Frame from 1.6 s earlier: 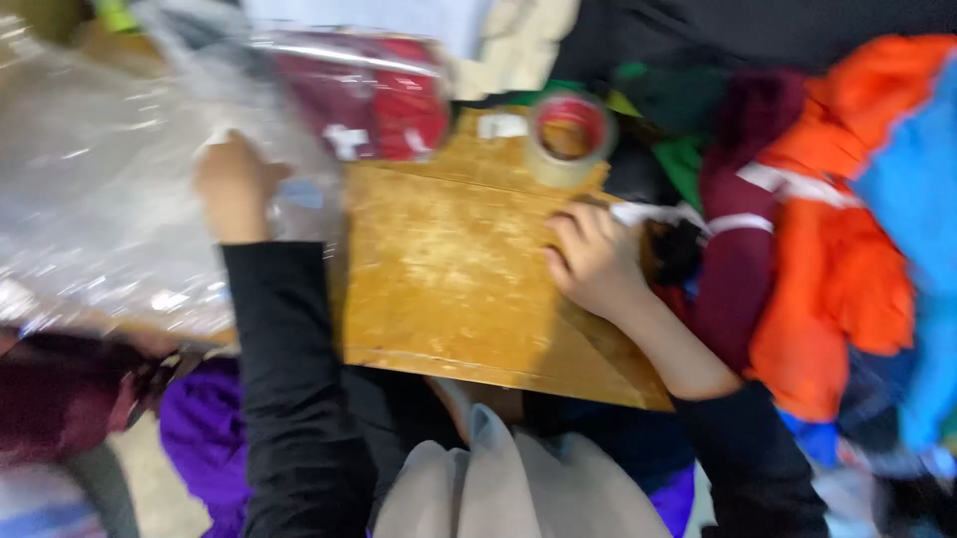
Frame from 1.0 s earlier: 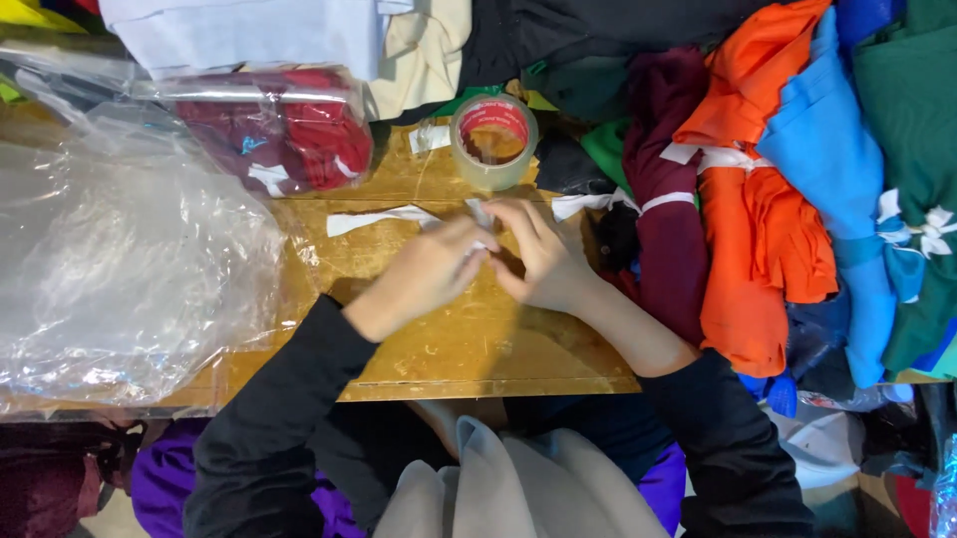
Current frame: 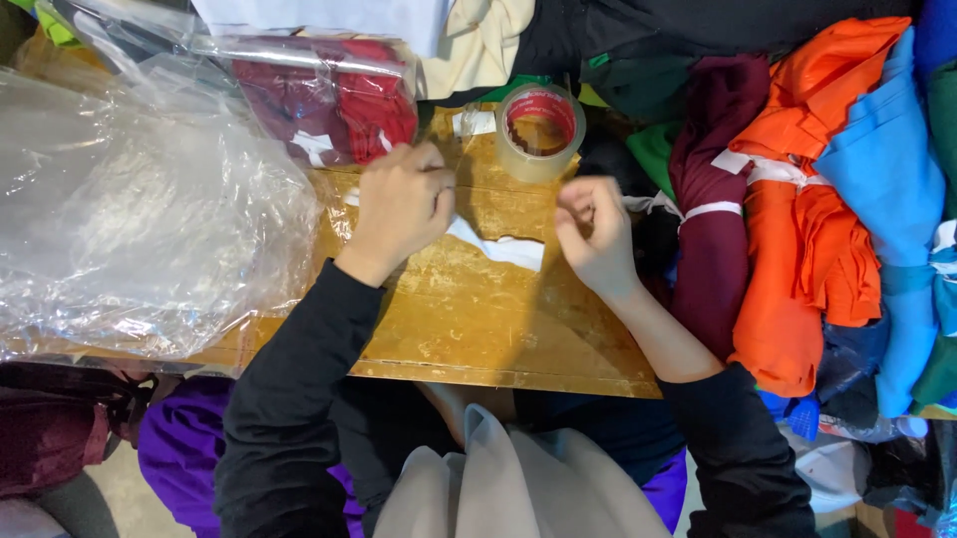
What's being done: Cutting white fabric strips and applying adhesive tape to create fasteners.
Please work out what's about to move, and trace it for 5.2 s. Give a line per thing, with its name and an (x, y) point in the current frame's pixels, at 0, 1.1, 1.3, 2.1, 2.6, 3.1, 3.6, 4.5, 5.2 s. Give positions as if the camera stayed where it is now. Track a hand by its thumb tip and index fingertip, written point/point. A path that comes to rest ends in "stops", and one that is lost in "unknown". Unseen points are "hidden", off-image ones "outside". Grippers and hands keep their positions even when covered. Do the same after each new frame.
roll of clear tape: (540, 130) (535, 177) (541, 178) (547, 185) stops
left hand: (445, 188)/(441, 201) (519, 216)/(509, 149) (506, 219)/(517, 187) (531, 230)/(511, 177) (526, 226)/(514, 199) (517, 217)/(517, 208) (509, 218)/(500, 217) (501, 213)/(483, 231) (520, 217)/(504, 210)
right hand: (565, 213)/(566, 199) (532, 222)/(555, 205) (536, 225)/(557, 205) (559, 225)/(578, 206) (563, 226)/(582, 208) (562, 224)/(581, 206) (556, 227)/(578, 209) stops

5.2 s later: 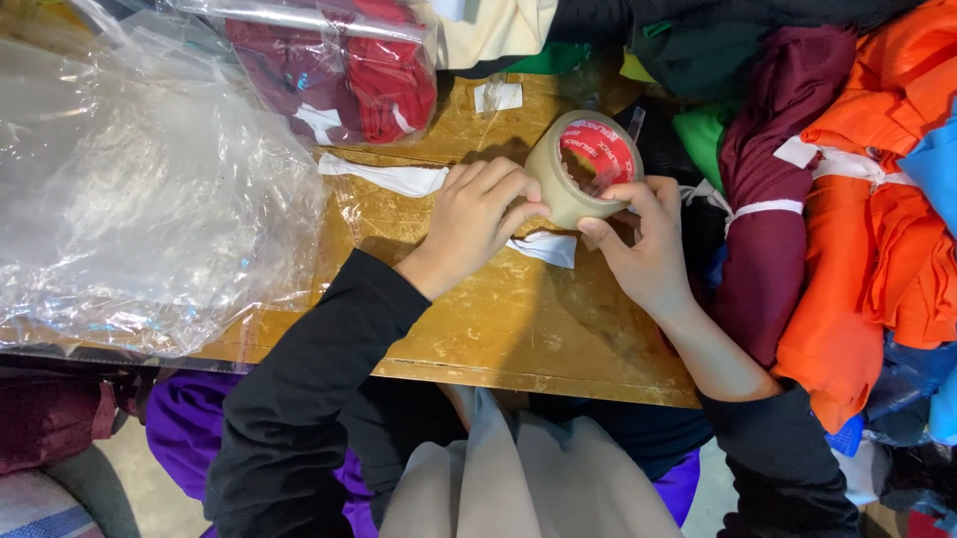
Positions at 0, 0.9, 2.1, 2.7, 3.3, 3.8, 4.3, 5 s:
roll of clear tape: (583, 169) (576, 159) (585, 138) (594, 120) (584, 127) stops
red-handled scissors: hidden hidden (667, 323) (667, 323) (669, 289) (610, 272) (624, 281) (599, 223)
left hand: (549, 208)/(531, 200) (535, 190)/(518, 191) (505, 174)/(514, 172) (505, 176)/(503, 182) (488, 178)/(476, 197) (486, 173)/(480, 172) (484, 171)/(485, 162) (496, 191)/(497, 189)
right hand: (582, 218)/(606, 200) (553, 219)/(599, 194) (577, 197)/(640, 126) (592, 153)/(602, 168) (651, 300)/(687, 296) (606, 305)/(620, 260) (653, 308)/(653, 273) (627, 243)/(644, 186)

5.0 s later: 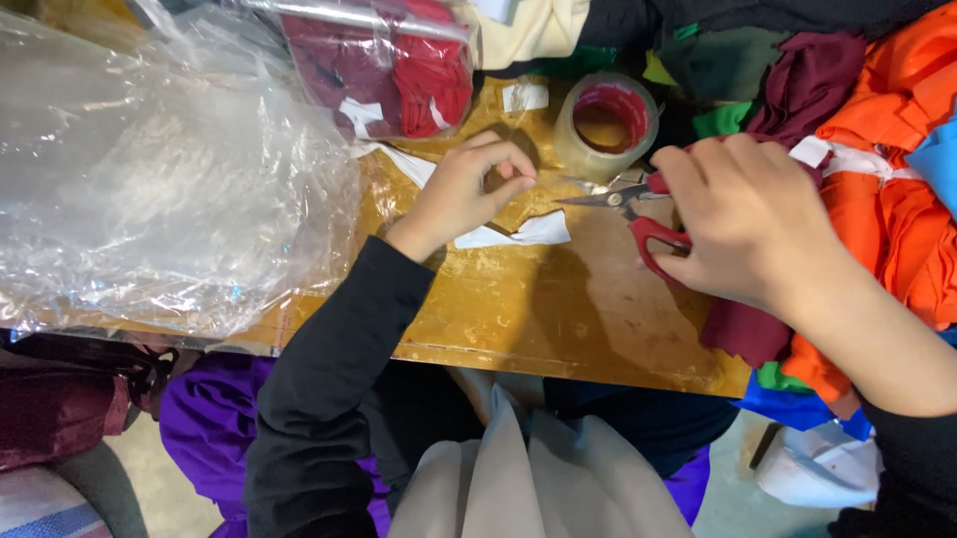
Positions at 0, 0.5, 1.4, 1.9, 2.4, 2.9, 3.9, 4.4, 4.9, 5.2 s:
red-handled scissors: (640, 206) (612, 200) (614, 201) (611, 203) (612, 207) (624, 226) (599, 206) (592, 200) stops
right hand: (657, 231)/(676, 176) (633, 218)/(650, 179) (641, 222)/(657, 186) (635, 223)/(656, 185) (630, 216)/(663, 187) (639, 254)/(680, 212) (616, 233)/(650, 197) (608, 217)/(637, 188) (610, 213)/(632, 186) (618, 225)/(629, 185)

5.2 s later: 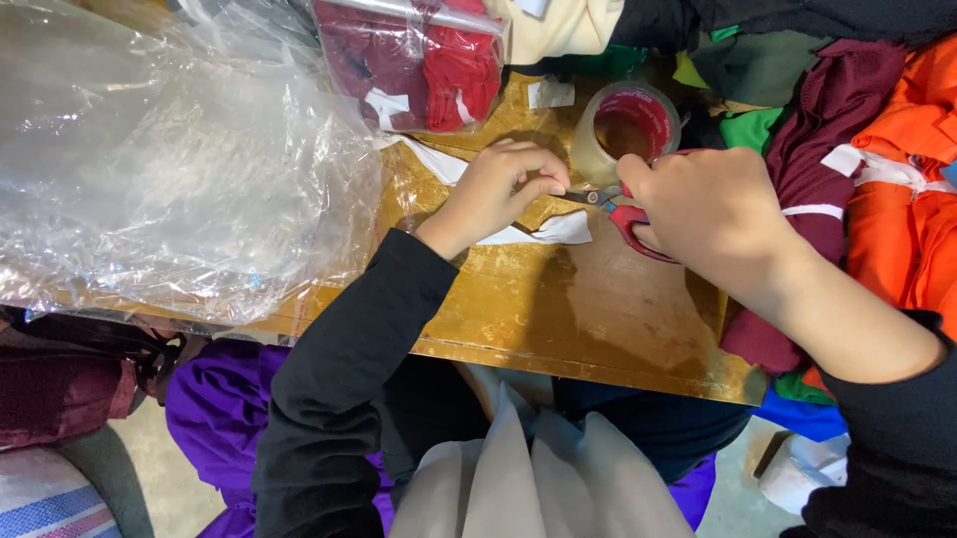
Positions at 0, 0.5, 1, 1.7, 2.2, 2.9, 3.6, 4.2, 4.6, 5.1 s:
roll of clear tape: (625, 131) (625, 131) (625, 131) (625, 131) (625, 131) (625, 131) (625, 131) (625, 131) (641, 119) (657, 125)
red-handled scissors: (616, 203) (613, 220) (609, 221) (616, 220) (616, 223) (604, 231) (601, 274) (613, 174) (630, 154) (652, 162)
small white fabric label: (550, 94) (550, 94) (559, 93) (572, 75) (557, 95) (549, 104) stops
left hand: (563, 183)/(566, 188) (567, 156)/(568, 152) (530, 82)/(535, 98) (540, 113)/(553, 68) (566, 142)/(574, 144) (581, 208)/(580, 197) (561, 174)/(560, 173) (550, 162)/(545, 160) (548, 153)/(543, 152) (540, 154)/(532, 152)
right hand: (641, 227)/(655, 187) (639, 246)/(639, 203) (626, 246)/(644, 211) (625, 235)/(654, 214) (633, 241)/(652, 211) (626, 240)/(628, 210) (623, 307)/(620, 244) (613, 196)/(629, 148) (637, 181)/(652, 130) (662, 188)/(670, 142)

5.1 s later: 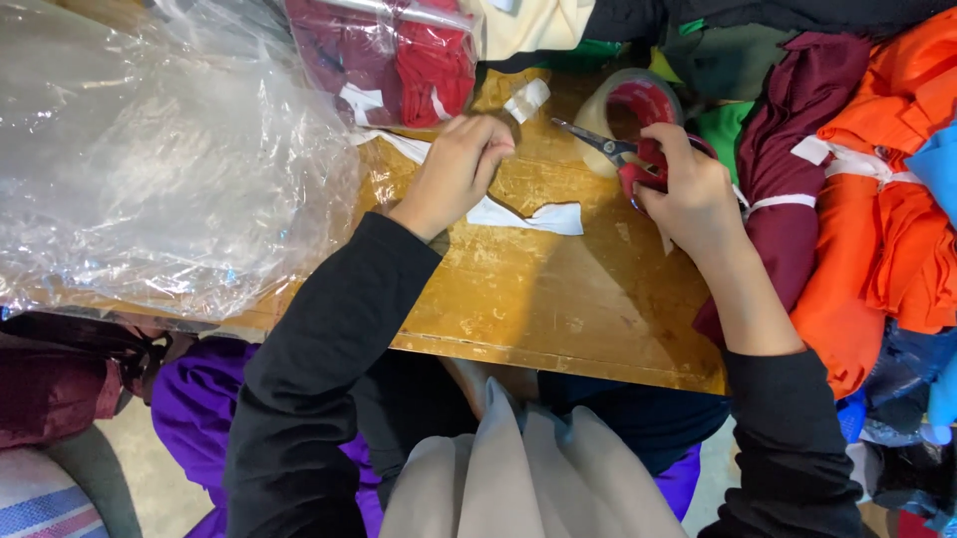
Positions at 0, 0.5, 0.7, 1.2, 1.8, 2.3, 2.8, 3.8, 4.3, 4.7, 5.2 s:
red-handled scissors: (628, 157) (633, 153) (625, 154) (570, 170) (533, 170) (531, 170) (528, 165) (557, 180) (570, 179) (574, 184) (578, 207)
left hand: (516, 150)/(508, 147) (509, 163)/(504, 168) (508, 161)/(505, 163) (512, 169)/(507, 167) (513, 170)/(511, 169) (512, 169)/(510, 171) (512, 168)/(509, 171) (519, 166)/(519, 163) (523, 168)/(525, 166) (525, 156)/(525, 155) (512, 146)/(514, 145)
right hand: (639, 183)/(645, 137) (634, 188)/(656, 118) (630, 186)/(648, 119) (601, 160)/(593, 149) (582, 148)/(571, 149) (580, 153)/(573, 156) (586, 150)/(573, 160) (612, 170)/(592, 156) (621, 175)/(601, 152) (623, 202)/(606, 158) (626, 202)/(613, 191)

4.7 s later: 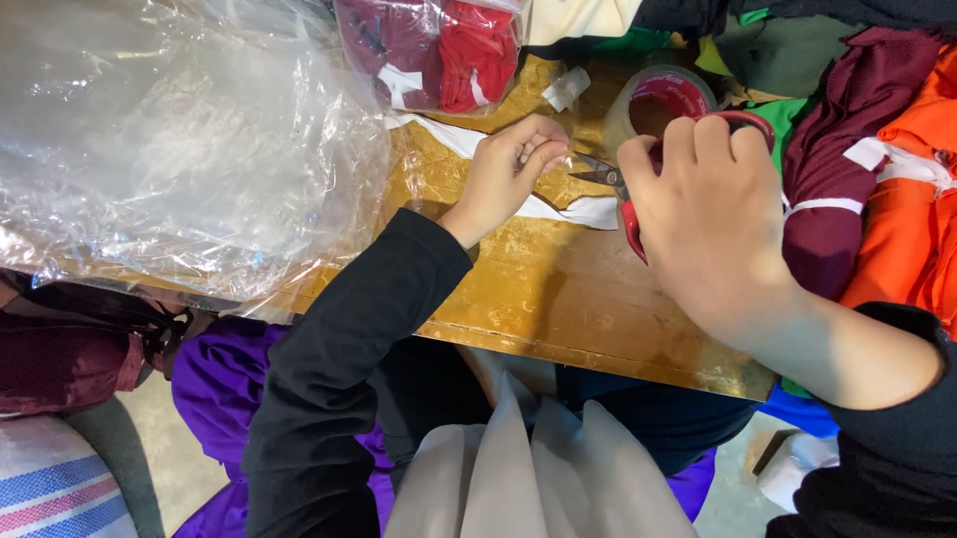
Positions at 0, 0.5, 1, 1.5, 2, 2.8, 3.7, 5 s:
roll of clear tape: (659, 114) (659, 114) (659, 114) (659, 114) (659, 114) (659, 114) (678, 108) (666, 117)
red-handled scissors: (616, 178) (621, 202) (609, 185) (597, 175) (593, 213) (609, 250) stops
left hand: (566, 147)/(566, 146) (552, 136)/(553, 135) (571, 159)/(568, 149) (574, 160)/(572, 146) (546, 123)/(551, 120) (617, 189)/(599, 157) (672, 163)/(660, 130) (601, 174)/(607, 133)
right hand: (670, 199)/(656, 152) (674, 199)/(661, 187) (664, 176)/(648, 174) (648, 165)/(636, 161) (623, 220)/(625, 197) (623, 199)/(620, 191) (693, 128)/(749, 101) (635, 281)/(646, 247)

